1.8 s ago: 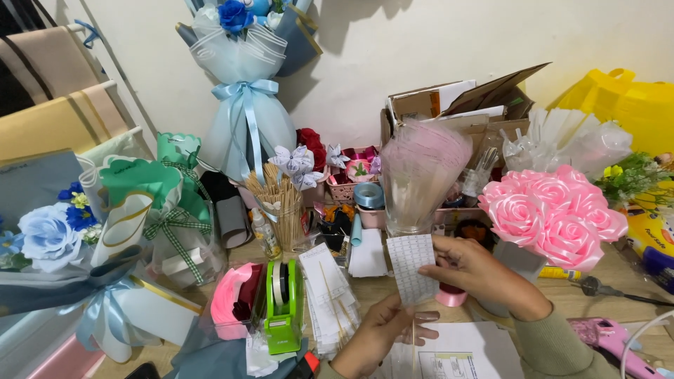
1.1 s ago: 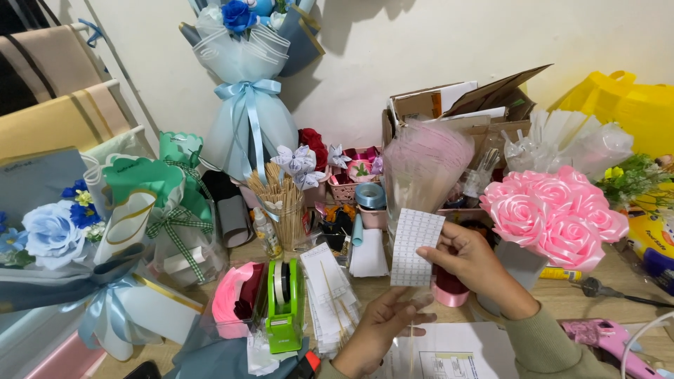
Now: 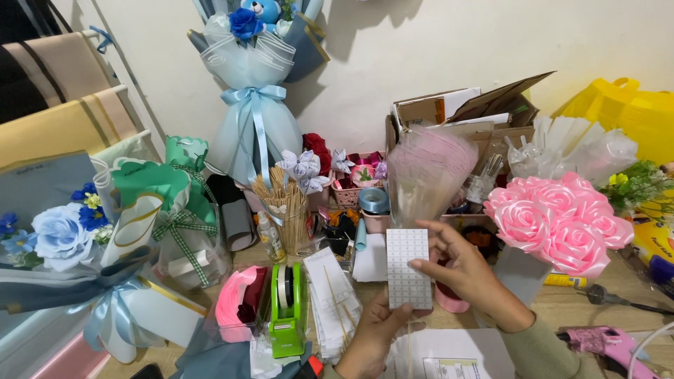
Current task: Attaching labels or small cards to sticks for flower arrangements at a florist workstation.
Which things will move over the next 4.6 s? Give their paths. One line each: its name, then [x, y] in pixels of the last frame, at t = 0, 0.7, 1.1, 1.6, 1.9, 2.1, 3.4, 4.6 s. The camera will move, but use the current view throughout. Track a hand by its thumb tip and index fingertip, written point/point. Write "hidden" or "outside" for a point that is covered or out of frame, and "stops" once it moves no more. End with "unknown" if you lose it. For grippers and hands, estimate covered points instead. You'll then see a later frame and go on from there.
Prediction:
white printed card: [409, 268] [412, 295] [412, 318] [412, 340] [403, 304] [341, 271] [325, 277] [325, 277]
clear sleeve on a stick: [409, 339] [410, 336] [412, 333] [411, 342] [401, 312] [341, 273] [327, 280] [327, 280]
white printed card: hidden hidden hidden hidden hidden hidden [373, 259] [391, 259]
clear sleeve on a stick: hidden hidden hidden hidden hidden hidden [440, 263] [400, 312]
left hand: [411, 304]/[414, 287] [413, 305]/[418, 284] [412, 305]/[417, 287] [413, 304]/[411, 272] [399, 304]/[386, 263] [337, 267]/[312, 239] [368, 275]/[372, 279] [375, 276]/[379, 272]
right hand: [414, 263]/[414, 223] [418, 266]/[412, 259] [410, 278]/[409, 282] [406, 304]/[399, 307] [421, 263]/[421, 260] [422, 227]/[438, 230] [432, 292]/[442, 296] [409, 359]/[402, 346]

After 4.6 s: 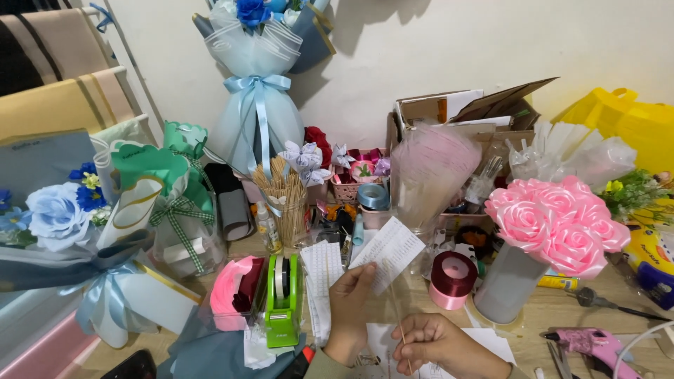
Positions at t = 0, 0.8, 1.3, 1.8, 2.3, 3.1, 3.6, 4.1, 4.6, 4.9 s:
white printed card: [388, 254] [401, 264] [432, 289] [441, 255] [432, 260] [414, 280] [410, 303] [412, 308] [413, 317] [412, 332]
clear sleeve on a stick: [394, 305] [385, 312] [404, 326] [403, 345] [403, 345] [403, 343] [404, 329] [406, 330] [408, 335] [408, 336]
left hand: [370, 270]/[374, 266] [380, 273]/[386, 271] [407, 294]/[416, 295] [412, 302]/[418, 312] [414, 306]/[419, 304] [411, 298]/[422, 299] [411, 298]/[422, 291] [415, 300]/[420, 295] [418, 302]/[420, 312] [418, 300]/[400, 322]
right hand: [400, 351]/[394, 339] [393, 374]/[397, 363] [439, 288]/[438, 285] [451, 250]/[454, 255] [440, 249]/[440, 249] [423, 267]/[421, 233] [421, 267]/[414, 264] [423, 272]/[417, 272] [424, 275]/[421, 280] [418, 294]/[417, 300]

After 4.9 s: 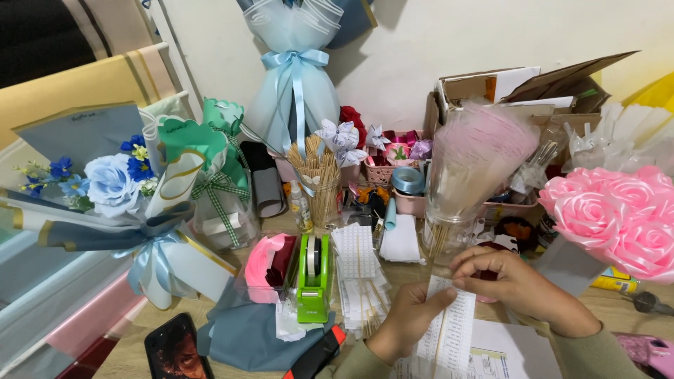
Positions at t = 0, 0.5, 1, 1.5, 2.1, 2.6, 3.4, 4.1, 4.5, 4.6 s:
white printed card: [447, 320] [447, 315] [458, 311] [392, 254] [354, 250] stops
clear sleeve on a stick: [443, 324] [446, 315] [457, 311] [392, 257] [357, 254] stops
clear sleeve on a stick: hidden hidden hidden hidden hidden hidden [487, 258] [457, 262] stops
left hand: [455, 289]/[436, 309] [458, 298]/[460, 279] [461, 309]/[463, 281] [392, 254]/[368, 214] [410, 264]/[404, 257] [384, 268]/[397, 271] [381, 240]/[351, 214] [391, 244]/[384, 226] [392, 245]/[384, 226] [397, 246]/[385, 225]
right hand: [456, 283]/[454, 289] [460, 289]/[474, 300] [468, 288]/[475, 292] [476, 225]/[487, 226] [458, 209]/[472, 209] [468, 204]/[463, 205] [504, 269]/[505, 271] [459, 261]/[458, 264] [447, 280]/[440, 265] [447, 280]/[441, 260]

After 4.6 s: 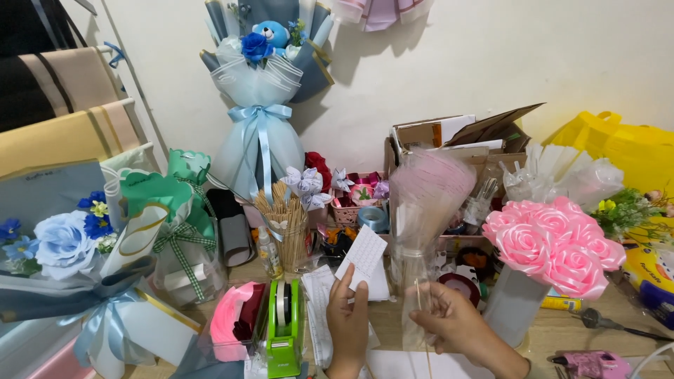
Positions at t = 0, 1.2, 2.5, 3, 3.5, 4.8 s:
white printed card: [361, 258] [376, 262] [375, 261] [373, 265] [410, 288] [422, 257]
clear sleeve on a stick: [418, 298] [404, 326] [392, 334] [388, 335] [403, 333] [398, 350]
left hand: [361, 283]/[350, 264] [397, 303]/[369, 270] [373, 285]/[368, 266] [376, 292]/[368, 271] [406, 316]/[403, 291] [400, 309]/[405, 305]
right hand: [411, 313]/[405, 294] [400, 319]/[399, 321] outside [393, 352]/[394, 366] [433, 271]/[420, 263] [435, 262]/[435, 250]

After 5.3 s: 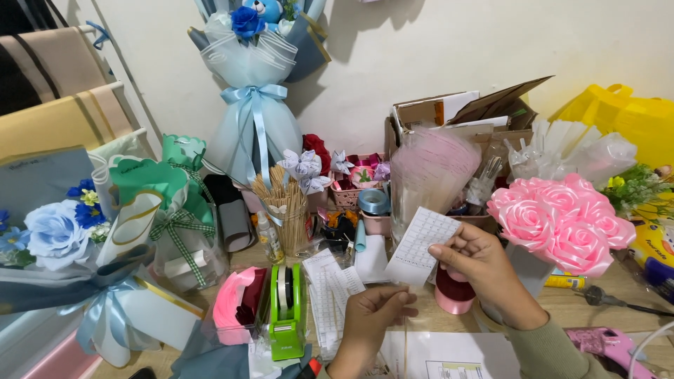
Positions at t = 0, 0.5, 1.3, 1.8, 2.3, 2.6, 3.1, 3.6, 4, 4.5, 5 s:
white printed card: [422, 247] [417, 256] [408, 297] [407, 316] [409, 338] [408, 344] [363, 299] [365, 315] stops
clear sleeve on a stick: [404, 335] [405, 335] [407, 331] [406, 330] [409, 338] [409, 344] [366, 307] [364, 318] stops
left hand: [406, 294]/[410, 289] [405, 294]/[411, 295] [404, 291]/[410, 289] [405, 290]/[411, 284] [402, 287]/[411, 290] [403, 285]/[415, 283] [362, 295]/[339, 258] [374, 270]/[372, 259] [380, 278]/[380, 275] [373, 273]/[376, 273] [370, 283]/[375, 272]
right hand: [432, 249]/[428, 234] [427, 253]/[420, 236] [416, 271]/[415, 270] [412, 280]/[409, 281] [413, 300]/[410, 297] [411, 310]/[410, 309] [455, 307]/[446, 267] [464, 321]/[452, 311] [467, 329]/[456, 322] [463, 337]/[451, 329] [460, 340]/[449, 335]

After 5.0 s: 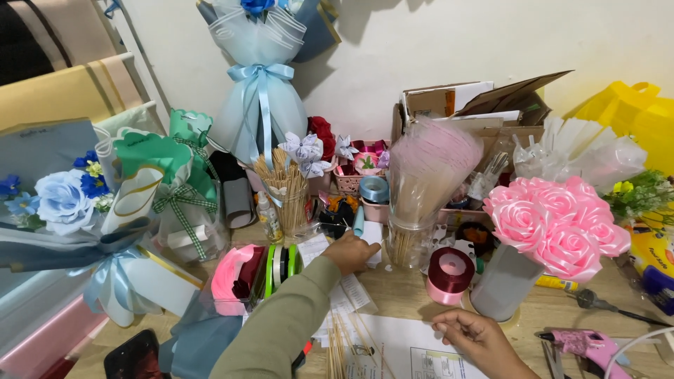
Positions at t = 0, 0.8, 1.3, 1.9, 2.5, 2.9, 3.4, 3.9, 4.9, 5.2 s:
stack of white cards: [371, 239] [371, 237] [372, 238] [372, 236] [372, 239] [372, 234] [372, 236] [363, 245] [391, 351] [367, 349]
left hand: [362, 267]/[368, 257] [359, 258]/[378, 252] [361, 258]/[366, 264] [369, 251]/[375, 248] [357, 257]/[375, 246] [364, 248]/[384, 234] [358, 248]/[377, 237] [342, 256]/[359, 234] [394, 369]/[411, 359] [379, 377]/[390, 360]
right hand: [441, 328]/[432, 322] [440, 329]/[430, 325] [437, 331]/[427, 327] [436, 334]/[427, 329] [436, 332]/[425, 327] [435, 332]/[426, 327] [415, 356]/[404, 342] outside/[365, 347] outside outside

